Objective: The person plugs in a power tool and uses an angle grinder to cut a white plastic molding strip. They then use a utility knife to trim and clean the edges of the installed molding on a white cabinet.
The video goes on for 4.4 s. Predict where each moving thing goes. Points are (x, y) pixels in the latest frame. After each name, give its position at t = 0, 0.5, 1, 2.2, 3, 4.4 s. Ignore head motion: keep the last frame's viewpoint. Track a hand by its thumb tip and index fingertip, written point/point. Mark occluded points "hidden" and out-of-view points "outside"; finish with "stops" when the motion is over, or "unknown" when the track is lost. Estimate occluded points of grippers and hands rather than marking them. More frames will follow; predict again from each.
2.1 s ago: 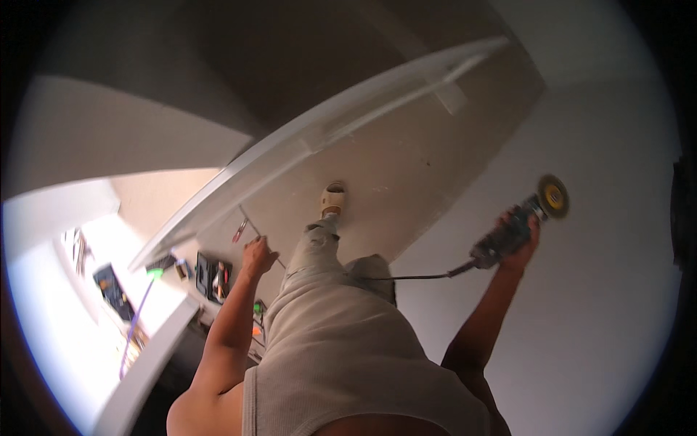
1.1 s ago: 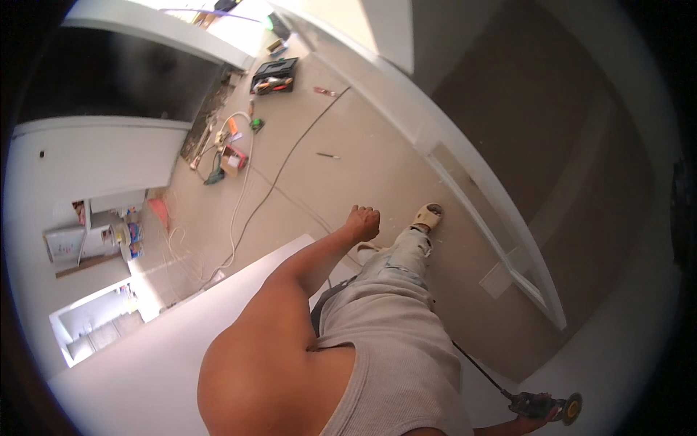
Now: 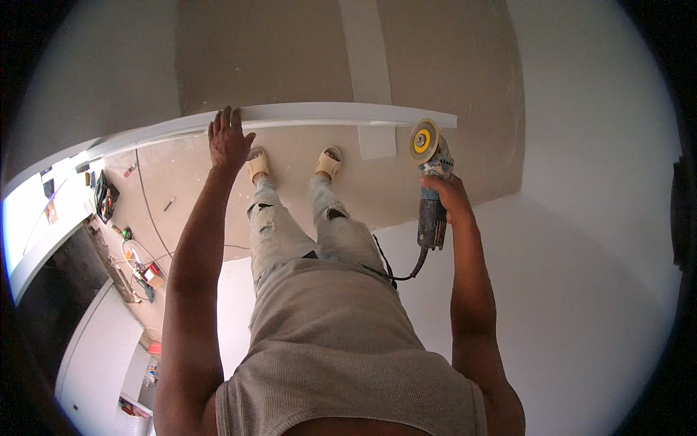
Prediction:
left hand: (249, 135)/(235, 109) (245, 139)/(233, 110) (262, 148)/(246, 118) (264, 147)/(247, 117) (264, 148)/(247, 118) (281, 143)/(262, 111)

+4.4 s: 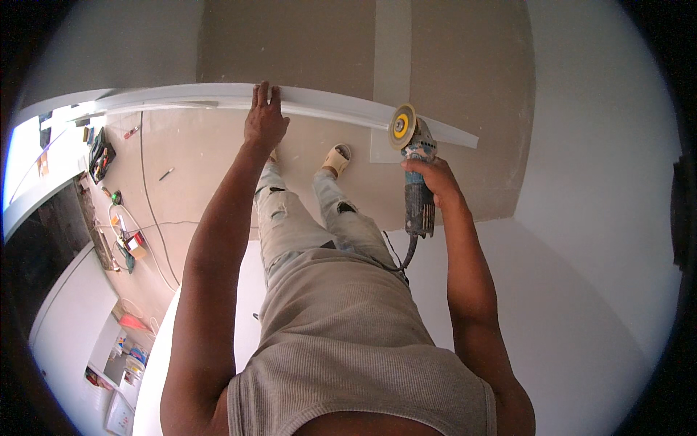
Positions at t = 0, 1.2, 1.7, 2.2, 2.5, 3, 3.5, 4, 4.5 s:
angle grinder with yellow disc: (417, 168) (407, 166) (407, 164) (400, 165) (387, 182) outside hidden hidden hidden
left hand: (286, 120)/(274, 87) (285, 121)/(274, 88) (287, 122)/(274, 86) (283, 123)/(270, 87) (324, 171)/(306, 152) (405, 297)/(396, 283) outside unknown
right hand: (405, 166)/(409, 163) (402, 165)/(409, 164) (402, 165)/(409, 163) (411, 161)/(414, 160) (416, 157)/(411, 154) (379, 206)/(372, 175) unknown

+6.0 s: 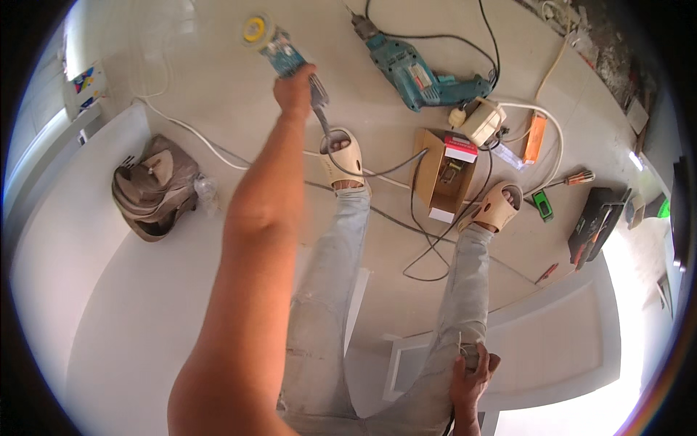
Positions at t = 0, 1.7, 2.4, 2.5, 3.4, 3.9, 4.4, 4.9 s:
angle grinder with yellow disc: (286, 60) (443, 77) stops
cream power strip: (482, 122) (491, 108) (501, 100) (503, 103) (498, 93) (474, 100) (481, 92) (471, 86)
cream plug with cord: (457, 116) hidden (477, 107) (481, 111) (487, 145) stops
black plug with cord: (470, 354) (558, 159) (528, 140) (535, 144) (532, 128) (510, 132) (520, 141) (533, 152)
left hand: (313, 66)/(307, 70) (467, 129)/(458, 108) (475, 103)/(466, 95) (476, 113)/(463, 107) (495, 101)/(482, 82) (478, 102)/(466, 90) (484, 103)/(478, 76) (479, 101)/(475, 64)
right hand: (459, 361)/(480, 345) (542, 143)/(537, 146) (491, 126)/(493, 117) (493, 130)/(496, 121) (503, 103)/(500, 99) (479, 111)/(477, 110) (472, 143)/(461, 144) (512, 148)/(501, 146)

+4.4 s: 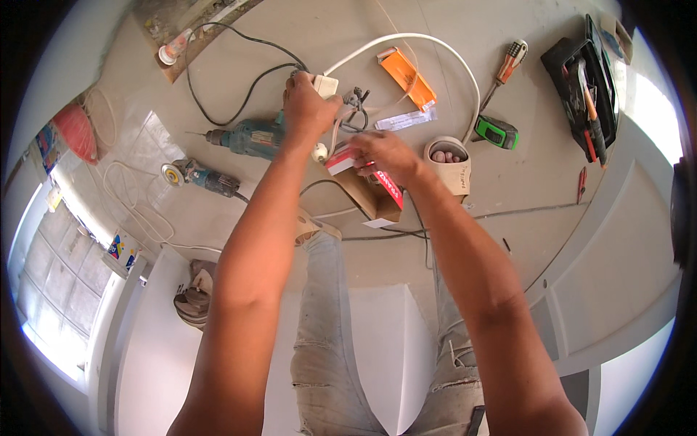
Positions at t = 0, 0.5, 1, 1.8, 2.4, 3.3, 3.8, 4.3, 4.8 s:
cream power strip: (323, 89) (311, 95) (319, 101) (292, 100) (311, 127) (313, 123) (300, 75) (288, 39) (288, 39)
cream plug with cord: (319, 153) (313, 155) (359, 150) (411, 146) (348, 116) (327, 120) (316, 77) (305, 43) (305, 43)
black plug with cord: (328, 125) (308, 143) (308, 143) (308, 143) (308, 143) (308, 143) hidden hidden hidden
left hand: (335, 96)/(310, 80) (324, 101)/(299, 74) (333, 105)/(319, 91) (320, 88)/(298, 88) (314, 91)/(317, 109) (319, 87)/(323, 105) (320, 56)/(302, 58) (304, 235)/(280, 203) (334, 348)/(316, 320)
right hand: (350, 141)/(346, 148) (377, 115)/(364, 124) (335, 113)/(341, 107) (462, 110)/(468, 100) (355, 131)/(363, 119) (316, 125)/(338, 128) (308, 96)/(326, 92) (454, 284)/(465, 260) (449, 330)/(464, 307)

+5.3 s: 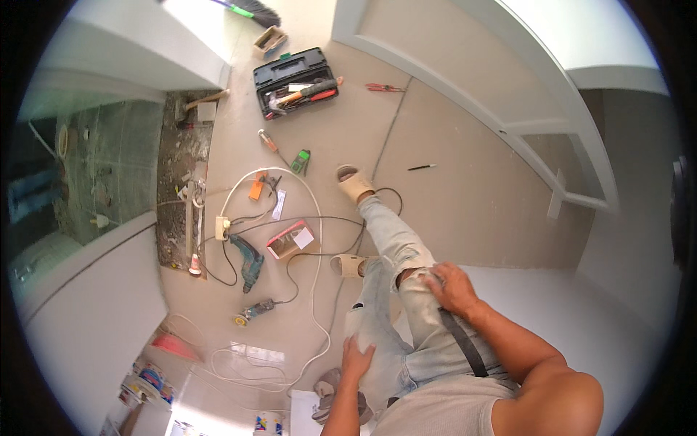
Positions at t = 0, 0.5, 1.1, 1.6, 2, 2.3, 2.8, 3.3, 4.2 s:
black marker with white ends: (421, 167) (421, 167) (421, 167) (471, 148) (455, 100) (446, 74) (510, 87) (496, 81) (454, 127)
left hand: (374, 346)/(352, 334) (357, 313)/(332, 304) (410, 174)/(399, 164) (414, 111)/(411, 99) (443, 112)/(445, 105) (433, 78)/(434, 71) (465, 65)/(462, 73) (464, 75)/(463, 84) (369, 95)/(365, 91)
right hand: (427, 280)/(433, 274) (452, 241)/(454, 253) (426, 186)/(426, 194) (465, 155)/(465, 155) (452, 116)/(451, 110) (440, 83)/(442, 81) (514, 81)/(510, 83) (506, 78)/(503, 79) (471, 176)/(467, 173)

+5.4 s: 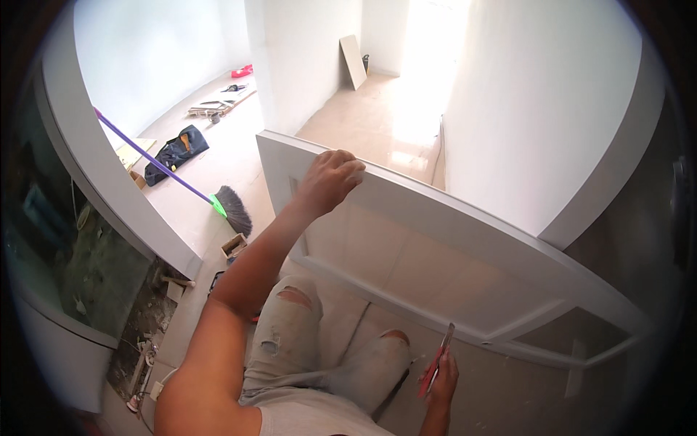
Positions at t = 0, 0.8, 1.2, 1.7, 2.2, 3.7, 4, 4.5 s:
red utility knife: (437, 363) (374, 224) (353, 183) (354, 180) (355, 178) (346, 170) stops
left hand: (359, 182)/(361, 167) (334, 185)/(328, 149) (349, 196)/(346, 156) (349, 182)/(345, 158) (345, 179)/(343, 159) (318, 180)/(306, 155) stops
right hand: (447, 355)/(437, 355) (376, 258)/(391, 233) (363, 213)/(380, 208) (357, 207)/(380, 209) (361, 205)/(379, 207) (370, 195)/(383, 205) (368, 195)/(380, 203) (366, 190)/(379, 201)

